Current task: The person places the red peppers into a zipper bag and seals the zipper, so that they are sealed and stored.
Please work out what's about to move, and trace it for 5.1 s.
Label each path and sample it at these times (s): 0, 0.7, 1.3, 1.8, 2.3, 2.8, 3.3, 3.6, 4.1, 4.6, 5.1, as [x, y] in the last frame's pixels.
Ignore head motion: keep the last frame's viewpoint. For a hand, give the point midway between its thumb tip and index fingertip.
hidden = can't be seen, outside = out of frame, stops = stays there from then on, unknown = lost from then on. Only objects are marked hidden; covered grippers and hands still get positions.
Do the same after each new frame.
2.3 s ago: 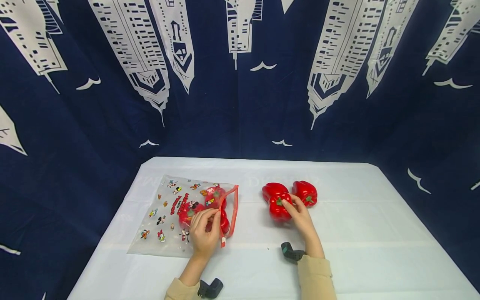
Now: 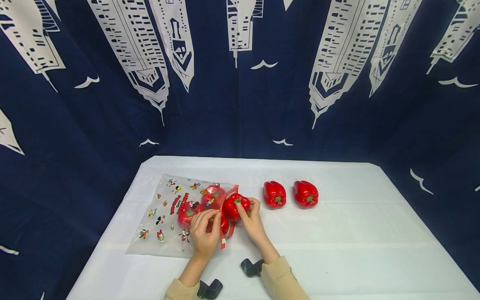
red bell pepper: [236, 207] [231, 203] [227, 201] [222, 201] [218, 202] stops
right hand: [247, 202] [244, 204] [238, 208] [238, 207] [241, 206] [260, 197] [281, 191] [287, 192] [286, 194] [283, 198] [283, 197]

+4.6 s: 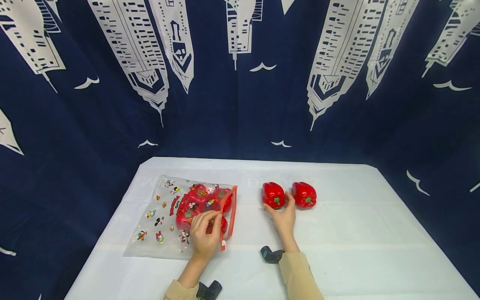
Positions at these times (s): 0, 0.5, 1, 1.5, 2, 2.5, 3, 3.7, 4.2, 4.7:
red bell pepper: [273, 195] [275, 196] [269, 197] [250, 206] [241, 215] [236, 217] [231, 219] [225, 220] [222, 221] [219, 221]
right hand: [281, 199] [281, 198] [276, 196] [261, 205] [251, 212] [246, 215] [238, 217] [234, 221] [232, 221] [229, 222]

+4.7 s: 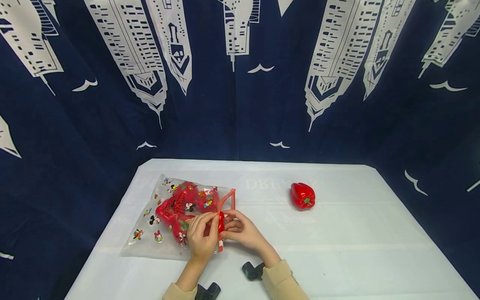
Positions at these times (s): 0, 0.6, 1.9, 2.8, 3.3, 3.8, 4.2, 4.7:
red bell pepper: [302, 196] [302, 196] [302, 196] [302, 195] [301, 196] [272, 195] [257, 199] [244, 204]
right hand: [228, 223] [240, 216] [310, 192] [312, 198] [309, 196] [282, 195] [267, 198] [253, 203]

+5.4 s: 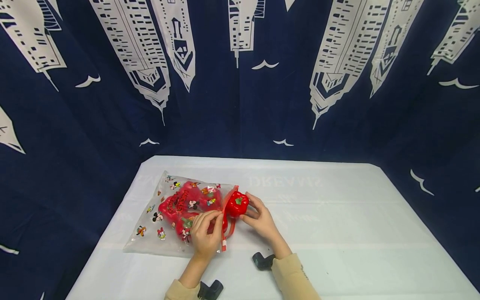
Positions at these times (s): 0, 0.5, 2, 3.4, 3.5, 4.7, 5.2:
clear cartoon-print zipper bag: [185, 214] [186, 215] [185, 215] [184, 215] [184, 215] [209, 198] [224, 194]
red bell pepper: [237, 204] [233, 202] [221, 199] [219, 199] [219, 199] [239, 196] [251, 198]
right hand: [248, 205] [244, 203] [240, 206] [239, 191] [238, 191] [265, 193] [278, 201]

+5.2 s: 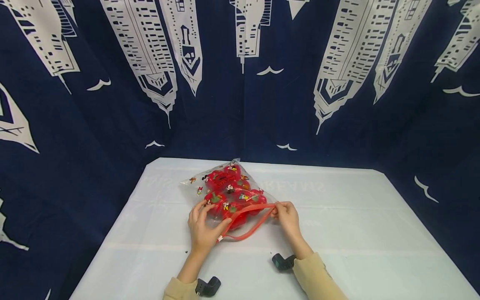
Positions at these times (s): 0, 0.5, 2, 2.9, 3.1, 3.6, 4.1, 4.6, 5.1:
clear cartoon-print zipper bag: [228, 196] [239, 195] [240, 193] [239, 195] stops
red bell pepper: [255, 201] [260, 207] [260, 205] [261, 208] [261, 209] [262, 209] [263, 212] stops
left hand: [228, 213] [221, 220] [218, 214] [220, 219] [216, 220] [210, 220] [217, 218] [219, 219] [221, 220]
right hand: [282, 204] [288, 221] [281, 214] [283, 219] [288, 218] [275, 213] [238, 223] [220, 223] [223, 222]

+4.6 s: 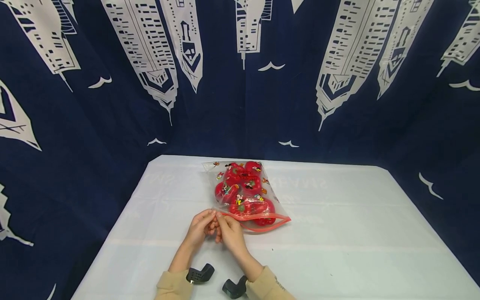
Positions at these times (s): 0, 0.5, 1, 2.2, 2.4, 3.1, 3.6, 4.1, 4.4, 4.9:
clear cartoon-print zipper bag: [244, 193] [244, 193] [245, 190] [240, 183] stops
red bell pepper: [265, 211] [266, 211] [267, 207] [263, 191] [262, 190] [262, 187] stops
left hand: [221, 216] [223, 217] [221, 215] [207, 209] stops
right hand: [222, 221] [225, 219] [235, 214] [258, 205] [260, 205] [265, 203] [264, 202] [264, 202] [264, 201] [266, 198]

